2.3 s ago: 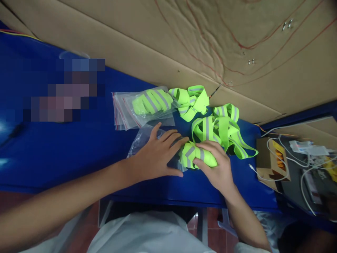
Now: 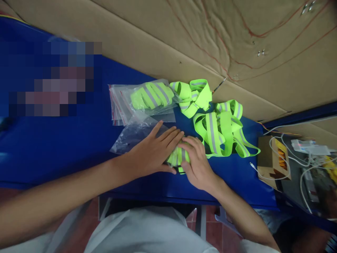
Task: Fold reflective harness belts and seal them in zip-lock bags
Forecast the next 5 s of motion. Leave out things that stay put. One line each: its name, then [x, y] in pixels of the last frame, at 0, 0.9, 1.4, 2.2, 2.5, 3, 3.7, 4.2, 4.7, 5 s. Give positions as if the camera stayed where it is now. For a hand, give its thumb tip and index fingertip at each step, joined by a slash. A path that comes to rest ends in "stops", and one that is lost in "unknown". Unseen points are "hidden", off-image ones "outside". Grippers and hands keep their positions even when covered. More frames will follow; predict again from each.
folded neon reflective harness belt: [179, 156] [183, 153] [187, 154] [195, 160] [199, 156] [197, 163] [193, 170] [188, 176] [191, 165] [186, 168]
clear zip-lock bag: [141, 141] [146, 139] [147, 139] [150, 160] [157, 156] [159, 160] [168, 168] [161, 175] [169, 168] [167, 171]
left hand: [176, 170]/[185, 136] [176, 172]/[187, 136] [184, 174]/[189, 137] [194, 173]/[192, 145] [191, 174]/[195, 146] [196, 171]/[200, 141] [208, 174]/[206, 138] [195, 184]/[201, 141] [203, 170]/[199, 157] [199, 176]/[198, 162]
right hand: [181, 161]/[177, 146] [181, 164]/[182, 155] [186, 162]/[186, 145] [194, 166]/[199, 143] [199, 152]/[205, 143] [197, 156]/[200, 155] [201, 157]/[203, 154] [194, 159]/[189, 154] [197, 150]/[195, 145] [193, 159]/[189, 154]

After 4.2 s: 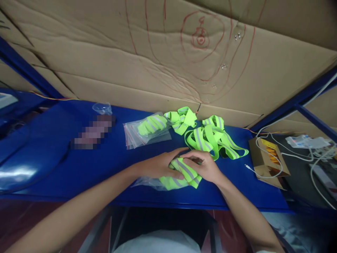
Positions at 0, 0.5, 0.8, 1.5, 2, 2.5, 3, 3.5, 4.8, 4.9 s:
folded neon reflective harness belt: [180, 175] [182, 166] [177, 168] [172, 174] [173, 162] [164, 179] [163, 173] [160, 181] [163, 177] [164, 175]
clear zip-lock bag: [161, 178] [166, 173] [165, 175] [163, 177] [165, 166] [161, 177] [163, 171] [160, 179] [163, 174] [164, 172]
left hand: [186, 180]/[190, 149] [190, 168]/[191, 162] [188, 173]/[189, 166] [187, 169]/[193, 162] [184, 149]/[185, 143] [188, 171]/[193, 156] [186, 168]/[190, 151] [186, 166]/[191, 155] [184, 157]/[186, 147] [183, 156]/[186, 147]
right hand: [183, 161]/[179, 159] [185, 155]/[183, 151] [183, 162]/[178, 157] [181, 167]/[175, 161] [190, 154]/[186, 148] [172, 186]/[171, 169] [174, 188]/[171, 159] [173, 179]/[170, 158] [181, 168]/[177, 150] [182, 166]/[178, 150]

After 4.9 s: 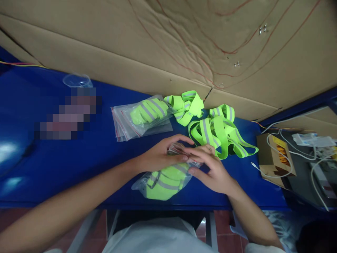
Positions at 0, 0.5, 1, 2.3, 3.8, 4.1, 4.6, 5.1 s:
folded neon reflective harness belt: [166, 181] [179, 167] [182, 166] [174, 168] [170, 171] [171, 174] [171, 182] [170, 178]
clear zip-lock bag: [166, 178] [178, 164] [182, 163] [173, 165] [170, 168] [170, 171] [170, 178] [169, 175]
left hand: [191, 159]/[193, 145] [187, 144]/[191, 134] [180, 140]/[184, 144] [183, 142]/[184, 148] [181, 143]/[184, 146] [182, 145]/[184, 149] [188, 156]/[187, 154] [184, 151]/[183, 154]
right hand: [188, 169]/[185, 150] [200, 151]/[204, 156] [207, 153]/[208, 157] [196, 151]/[197, 154] [192, 156]/[192, 153] [192, 154]/[195, 159] [190, 158]/[191, 158] [193, 155]/[193, 156]

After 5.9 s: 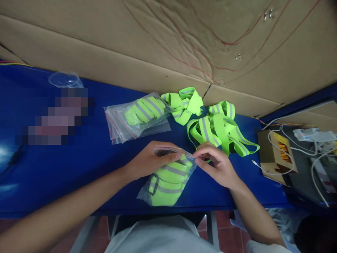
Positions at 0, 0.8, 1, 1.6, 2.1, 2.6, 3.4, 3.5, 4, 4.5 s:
folded neon reflective harness belt: [169, 183] [160, 192] [159, 192] [164, 185] [169, 177] [167, 177] [173, 181] [173, 182] [172, 187] [174, 175]
clear zip-lock bag: [168, 179] [162, 187] [161, 187] [166, 181] [169, 174] [166, 174] [172, 179] [172, 179] [171, 184] [173, 170]
left hand: [185, 156]/[187, 155] [184, 167]/[187, 164] [183, 167]/[187, 163] [181, 160]/[186, 156] [180, 148]/[184, 150] [179, 145]/[178, 153] [182, 150]/[187, 155] [183, 152]/[187, 156] [183, 155]/[182, 158] [170, 143]/[178, 145]
right hand: [197, 160]/[194, 159] [194, 180]/[191, 178] [197, 183]/[196, 184] [199, 168]/[198, 168] [196, 155]/[200, 162] [197, 153]/[201, 160] [192, 158]/[194, 160] [192, 158]/[193, 160] [188, 162]/[189, 162] [200, 154]/[199, 158]

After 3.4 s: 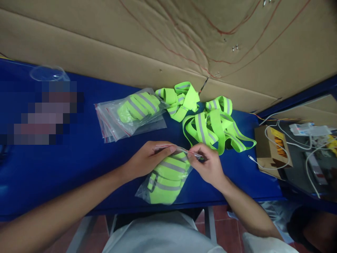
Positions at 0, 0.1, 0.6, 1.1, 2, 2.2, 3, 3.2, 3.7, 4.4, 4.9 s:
folded neon reflective harness belt: [168, 179] [168, 179] [168, 184] [167, 169] [146, 97] [141, 93] stops
clear zip-lock bag: [167, 176] [167, 177] [167, 181] [167, 164] [148, 98] [141, 95] stops
clear zip-lock bag: hidden hidden hidden hidden hidden hidden [129, 119] [128, 118] [126, 116] [161, 154] [169, 155]
left hand: [177, 148]/[182, 152] [178, 149]/[183, 153] [178, 152]/[178, 156] [163, 140]/[173, 143] [145, 110]/[140, 83] [121, 112]/[108, 88] [126, 129]/[132, 124] [126, 129]/[129, 120] [114, 115]/[118, 118] [161, 176]/[161, 165] [171, 172]/[167, 173]
right hand: [188, 155]/[190, 157] [188, 156]/[189, 157] [184, 159]/[185, 159] [196, 151]/[195, 155] [191, 157]/[185, 156] [186, 167]/[178, 168] [167, 178]/[158, 180] [166, 178]/[158, 180] [166, 179]/[159, 180] [173, 173]/[177, 147] [167, 181]/[179, 166]

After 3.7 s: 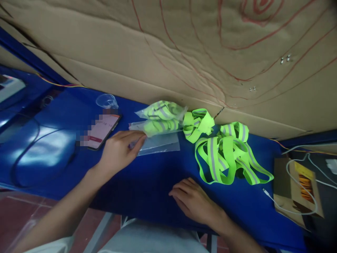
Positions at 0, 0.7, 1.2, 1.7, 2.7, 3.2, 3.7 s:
clear zip-lock bag: [152, 139] [174, 178] [181, 179] [188, 174] [181, 176] [192, 185] [191, 192]
left hand: [144, 139]/[146, 139] [172, 199]/[173, 186] [181, 195]/[177, 194] [186, 201]/[184, 200] [169, 178]/[169, 178] [186, 197]/[205, 194] [184, 196]/[202, 183]
right hand: [175, 197]/[170, 197] [182, 197]/[189, 172] [177, 203]/[188, 190] [192, 206]/[189, 205] [198, 188]/[196, 190] [195, 192]/[200, 182] [202, 184]/[201, 188]

